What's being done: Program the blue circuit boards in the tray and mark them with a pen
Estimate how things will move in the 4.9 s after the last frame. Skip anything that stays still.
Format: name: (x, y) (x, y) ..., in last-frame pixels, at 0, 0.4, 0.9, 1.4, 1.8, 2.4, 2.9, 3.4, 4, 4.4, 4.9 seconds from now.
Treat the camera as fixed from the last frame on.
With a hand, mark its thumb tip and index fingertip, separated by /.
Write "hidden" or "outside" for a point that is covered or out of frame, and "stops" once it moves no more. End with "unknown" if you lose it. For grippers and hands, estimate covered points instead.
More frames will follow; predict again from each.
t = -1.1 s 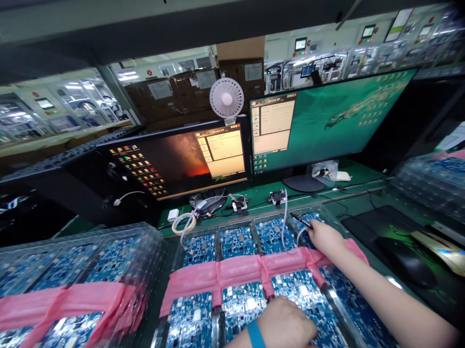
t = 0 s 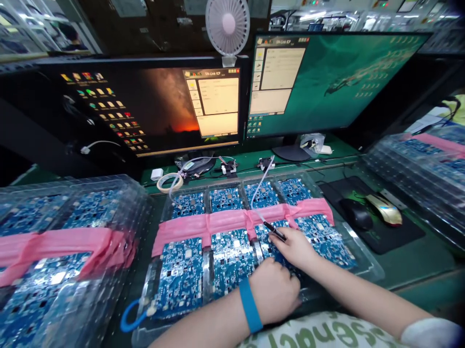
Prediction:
black marker pen: (275, 231) (276, 234) (278, 235) (277, 236) (271, 241) (349, 212) (276, 243) (275, 234) (277, 236) stops
right hand: (272, 235)/(277, 243) (274, 239)/(276, 243) (275, 240)/(276, 244) (275, 240)/(277, 246) (275, 244)/(272, 244) (335, 212)/(330, 208) (279, 245)/(277, 244) (278, 241)/(282, 245) stops

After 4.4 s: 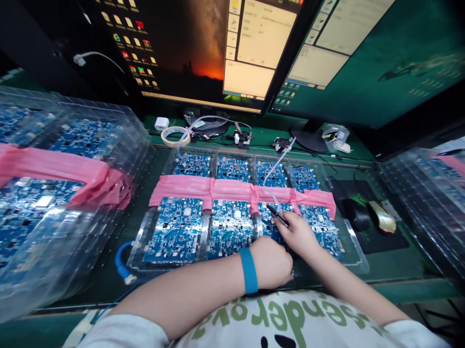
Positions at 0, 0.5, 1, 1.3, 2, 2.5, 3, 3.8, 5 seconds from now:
black marker pen: (278, 216) (279, 215) (276, 216) (277, 216) (277, 216) (277, 216) (271, 218) (414, 214) hidden
white programming cable: (267, 177) (268, 176) (267, 177) (267, 177) (267, 177) (268, 177) (268, 179) (276, 169) (276, 169)
left hand: (294, 279)/(282, 264) (294, 278)/(282, 264) (294, 278)/(281, 264) (294, 278)/(281, 264) (294, 279)/(282, 264) (294, 278)/(282, 264) (294, 277)/(280, 261) (289, 259)/(277, 252) (275, 227)/(278, 217)
right hand: (276, 220)/(281, 226) (276, 220)/(282, 227) (276, 221)/(279, 225) (276, 221)/(280, 226) (277, 220)/(282, 226) (275, 221)/(281, 226) (273, 221)/(273, 223) (389, 202)/(376, 200) unknown

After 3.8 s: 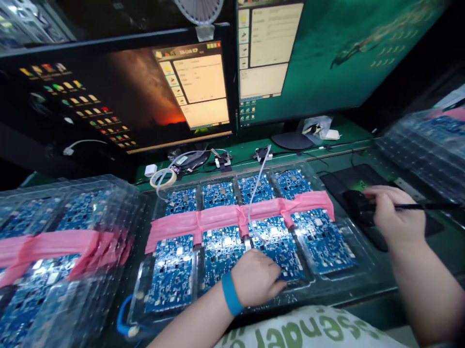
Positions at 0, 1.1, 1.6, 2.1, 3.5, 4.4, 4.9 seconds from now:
black marker pen: (411, 206) hidden hidden (319, 244) (197, 185) (191, 191) (195, 213)
black pen cap: hidden hidden hidden hidden hidden (181, 224) (168, 231)
left hand: (284, 286)/(272, 280) (264, 252)/(266, 239) (263, 255)/(264, 241) (246, 261)/(244, 239) (187, 232)/(190, 233) (180, 228)/(184, 222) (168, 236)/(170, 226)

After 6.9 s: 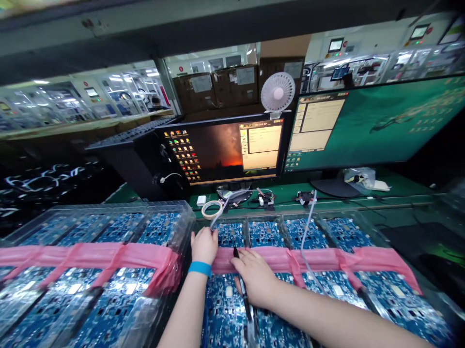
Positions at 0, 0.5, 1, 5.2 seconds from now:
black marker pen: (242, 285) outside outside hidden
white programming cable: (221, 210) (239, 236) (237, 244) (247, 228)
black pen cap: (235, 253) (237, 333) (238, 333) hidden
left hand: (216, 230)/(214, 234) (208, 293)/(209, 301) (213, 297)/(213, 310) unknown
right hand: (237, 282)/(232, 265) outside outside unknown

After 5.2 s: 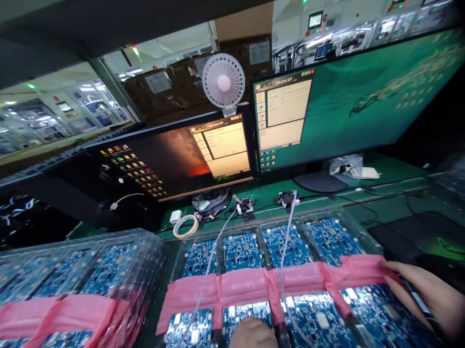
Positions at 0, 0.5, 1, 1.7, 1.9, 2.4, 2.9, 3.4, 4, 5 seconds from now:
white programming cable: (284, 251) (284, 251) (284, 251) (284, 251) (284, 251) (284, 251) (284, 251) (286, 261) (286, 254) (311, 250)

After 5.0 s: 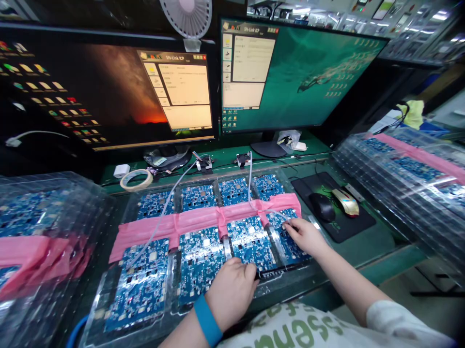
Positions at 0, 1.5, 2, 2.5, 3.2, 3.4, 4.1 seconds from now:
black marker pen: (270, 276) hidden (269, 267) (266, 264) (270, 319) (257, 329) (166, 258)
black pen cap: (257, 276) hidden (251, 274) (249, 271) (232, 319) (214, 329) hidden
right hand: (286, 225)/(289, 233) (326, 202)/(325, 201) (326, 198)/(327, 195) (314, 212)/(311, 199) (250, 335)/(224, 331) outside/(212, 347) (150, 263)/(152, 268)

